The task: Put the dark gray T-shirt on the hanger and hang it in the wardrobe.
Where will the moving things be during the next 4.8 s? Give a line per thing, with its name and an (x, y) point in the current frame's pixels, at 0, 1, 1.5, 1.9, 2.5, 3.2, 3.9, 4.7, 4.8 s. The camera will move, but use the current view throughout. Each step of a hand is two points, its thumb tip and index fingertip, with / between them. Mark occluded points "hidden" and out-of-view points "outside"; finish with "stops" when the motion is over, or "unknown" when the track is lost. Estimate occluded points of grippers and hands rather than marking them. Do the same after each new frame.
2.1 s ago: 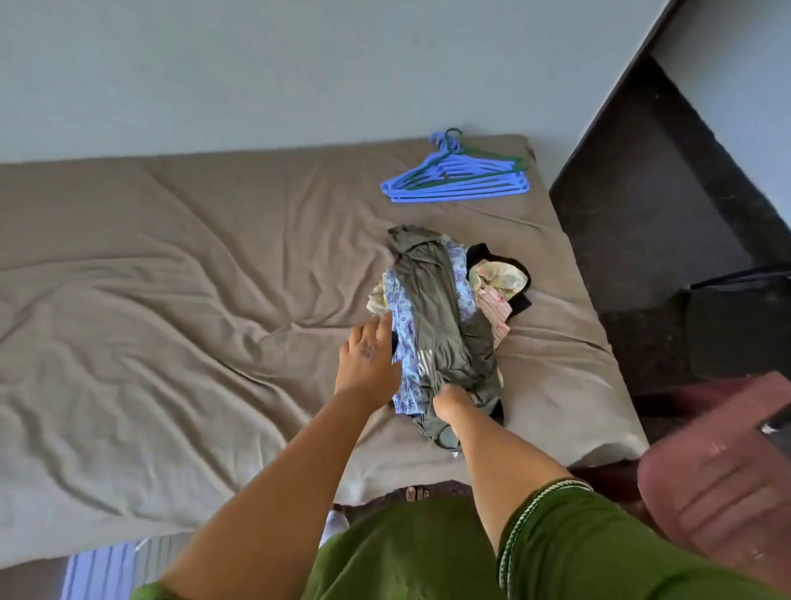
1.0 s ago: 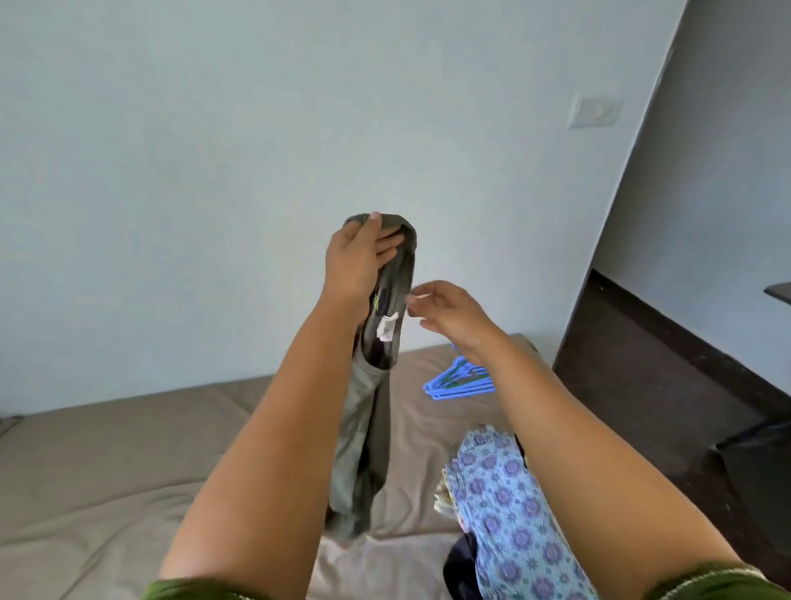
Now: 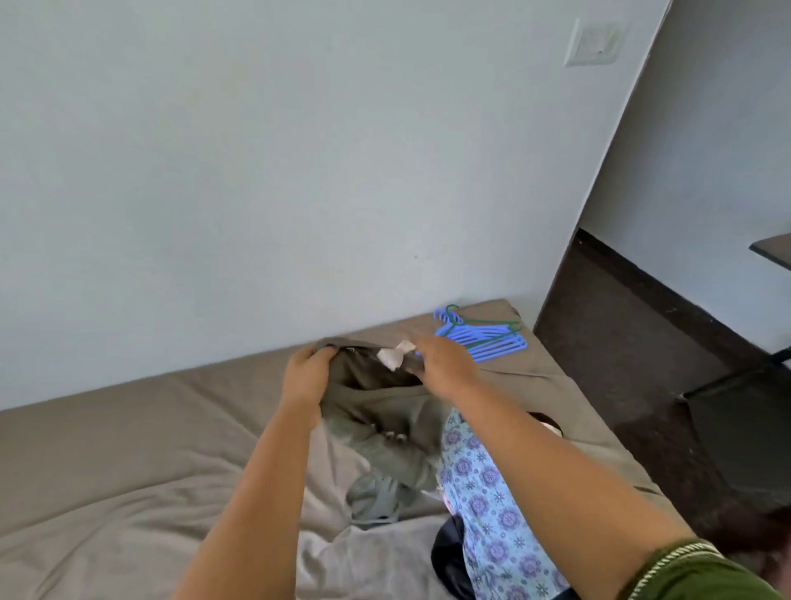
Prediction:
dark gray T-shirt: (383, 427) (397, 428) (404, 405) (387, 387) (302, 447) (302, 467) (342, 424) (346, 410) (348, 406)
green hanger: (480, 330) (459, 333) (441, 322) (444, 300) (442, 300) (406, 248) (362, 290) (372, 257) (370, 254)
left hand: (337, 353)/(347, 354) (376, 387)/(387, 396) (398, 334)/(403, 341) (375, 277)/(378, 289) (285, 276)/(285, 318) (239, 312)/(265, 287) (202, 326)/(213, 336) (243, 333)/(183, 270) (216, 323)/(202, 285)
right hand: (407, 369)/(407, 354) (449, 373)/(445, 367) (392, 363)/(391, 366) (419, 326)/(426, 275) (447, 292)/(448, 302) (411, 235)/(394, 241) (391, 292)/(377, 293) (380, 252)/(376, 257) (383, 248)/(379, 253)

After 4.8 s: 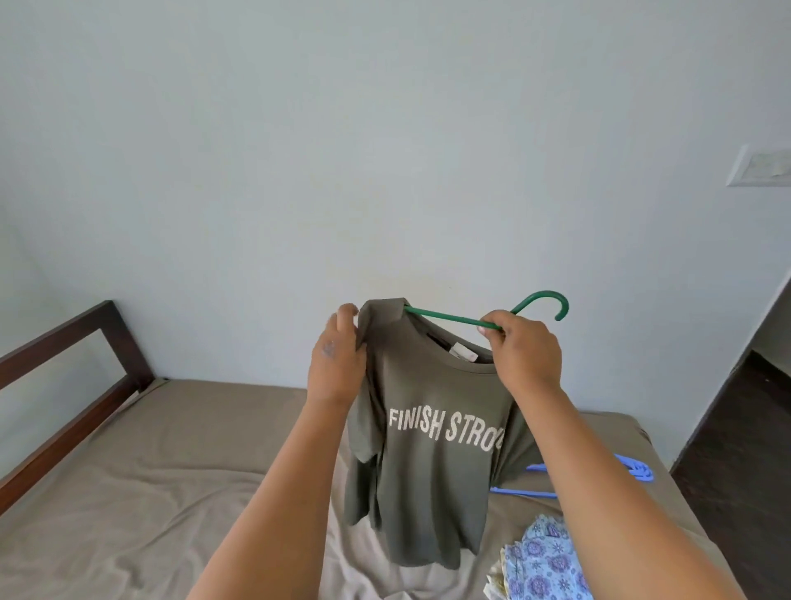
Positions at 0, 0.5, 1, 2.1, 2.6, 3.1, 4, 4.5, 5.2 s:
dark gray T-shirt: (430, 439) (407, 432) (430, 442) (403, 417) (389, 426) (408, 433) (410, 418) (436, 456) outside
green hanger: (476, 323) (470, 325) (455, 320) (416, 288) (415, 307) (419, 317) (443, 278) (473, 293) hidden
left hand: (356, 346)/(356, 318) (313, 299)/(308, 277) (381, 331)/(368, 346) (320, 318)/(327, 315) (310, 318)/(317, 320) (361, 330)/(347, 302) (337, 286)/(354, 300) (394, 334)/(385, 327) outside
right hand: (487, 321)/(483, 324) (478, 327)/(474, 324) (497, 326)/(519, 289) (489, 331)/(504, 321) (464, 310)/(467, 337) (490, 323)/(484, 321) (516, 296)/(510, 307) (540, 305)/(552, 335) unknown

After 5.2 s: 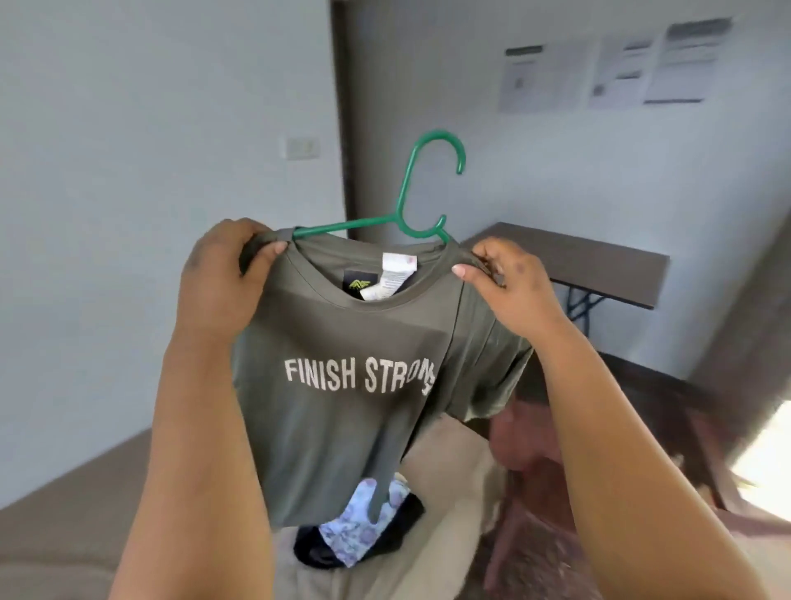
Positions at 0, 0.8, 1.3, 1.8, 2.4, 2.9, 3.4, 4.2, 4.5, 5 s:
dark gray T-shirt: (352, 390) outside outside outside outside outside outside outside outside outside
green hanger: (399, 219) outside outside outside outside outside outside outside outside outside
left hand: (278, 242)/(270, 243) outside outside outside outside outside outside outside outside outside
right hand: (455, 268)/(471, 273) outside outside outside outside outside outside outside outside outside

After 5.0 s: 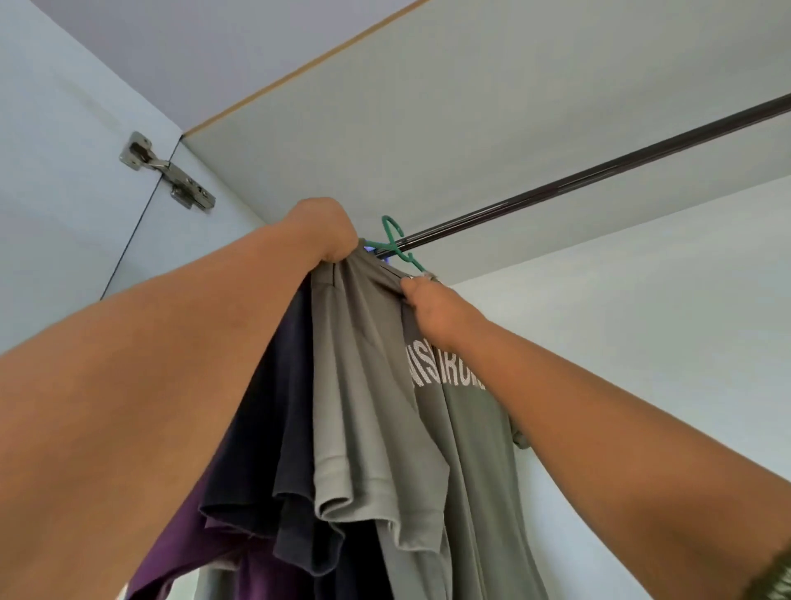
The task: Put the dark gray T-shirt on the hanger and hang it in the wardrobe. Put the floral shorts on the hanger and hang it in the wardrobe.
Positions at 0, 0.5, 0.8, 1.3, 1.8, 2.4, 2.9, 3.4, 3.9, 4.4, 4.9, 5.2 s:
dark gray T-shirt: (433, 433) (406, 464) (387, 466) (367, 474) (412, 541) hidden hidden hidden hidden hidden hidden hidden
green hanger: (395, 249) (382, 280) (383, 275) (383, 275) (383, 275) hidden hidden hidden hidden hidden hidden hidden
left hand: (335, 230)/(326, 236) (326, 267)/(315, 279) (311, 315)/(281, 292) (282, 257)/(282, 249) (270, 579)/(216, 469) unknown
right hand: (420, 299)/(408, 297) (393, 335)/(386, 334) (379, 378)/(410, 357) (390, 448)/(400, 406) outside unknown

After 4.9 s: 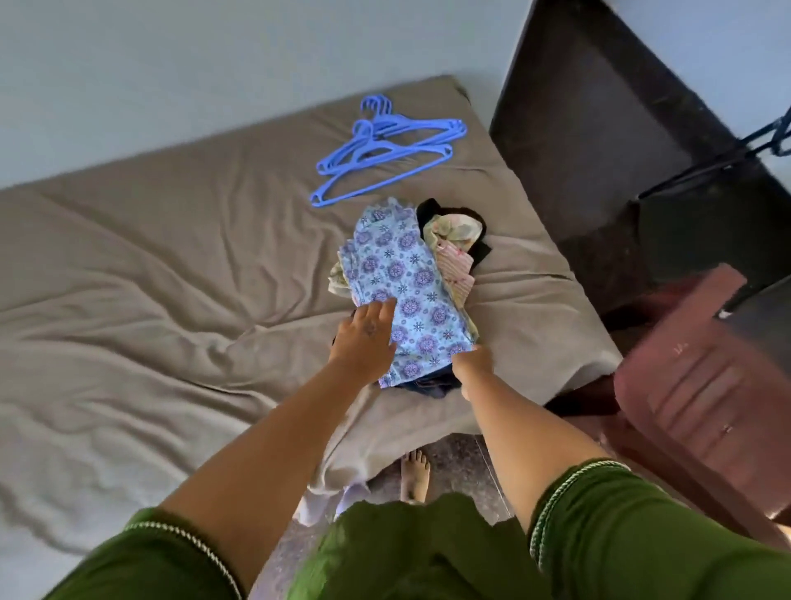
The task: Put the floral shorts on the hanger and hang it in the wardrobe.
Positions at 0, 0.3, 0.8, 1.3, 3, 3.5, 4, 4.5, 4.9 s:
blue floral shorts: (402, 291) (401, 283) (394, 270) (373, 203) (390, 227) (367, 184) (295, 131) (176, 128) (153, 25)
blue plastic hanger: (377, 161) (377, 161) (377, 161) (377, 161) (398, 159) (367, 87) outside outside outside
left hand: (396, 338)/(388, 291) (409, 345)/(396, 306) (392, 319)/(383, 284) (325, 205)/(333, 192) (354, 210)/(351, 208) (299, 150)/(301, 144) (111, 86)/(126, 98) outside outside
right hand: (456, 360)/(463, 355) (450, 346)/(457, 358) (445, 319)/(452, 325) (399, 187)/(423, 161) (412, 214)/(424, 215) (391, 135)/(394, 137) (268, 19)/(272, 18) outside outside

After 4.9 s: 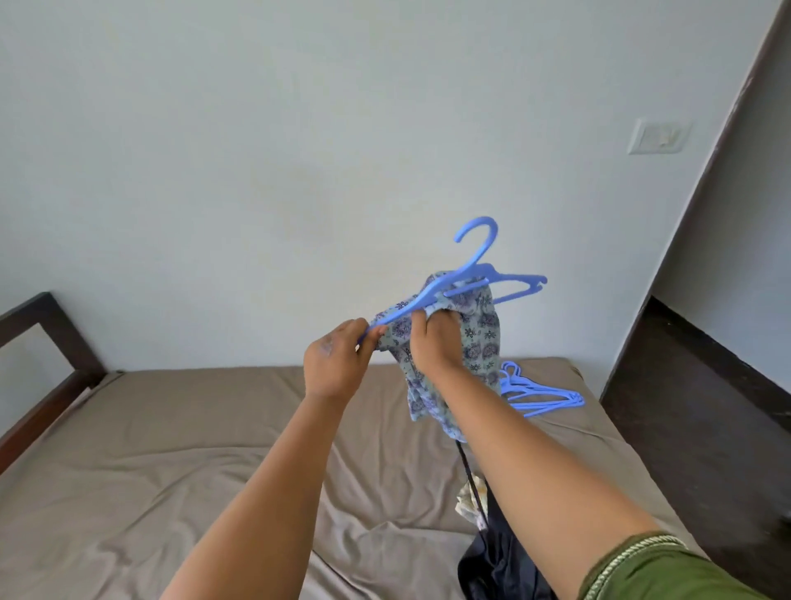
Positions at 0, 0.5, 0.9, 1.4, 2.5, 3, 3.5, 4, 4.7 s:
blue floral shorts: (457, 340) (425, 371) (431, 389) (446, 354) (413, 405) (393, 359) (445, 345) (417, 363) (427, 394)
blue plastic hanger: (463, 285) (447, 302) (412, 306) (418, 289) (414, 283) (407, 274) (403, 273) (404, 272) (437, 317)
left hand: (376, 323)/(357, 347) (368, 351)/(337, 374) (344, 351)/(321, 384) (351, 338)/(326, 368) (361, 331)/(344, 361) (371, 347)/(336, 356) (349, 348)/(328, 358) (377, 343)/(329, 343) (391, 360)/(351, 373)
right hand: (418, 304)/(418, 332) (393, 315)/(398, 302) (473, 330)/(484, 329) (475, 284)/(474, 295) (377, 363)/(368, 354) (434, 303)/(449, 305) (478, 278)/(472, 292) (450, 285)/(449, 293) (486, 335)/(524, 310)

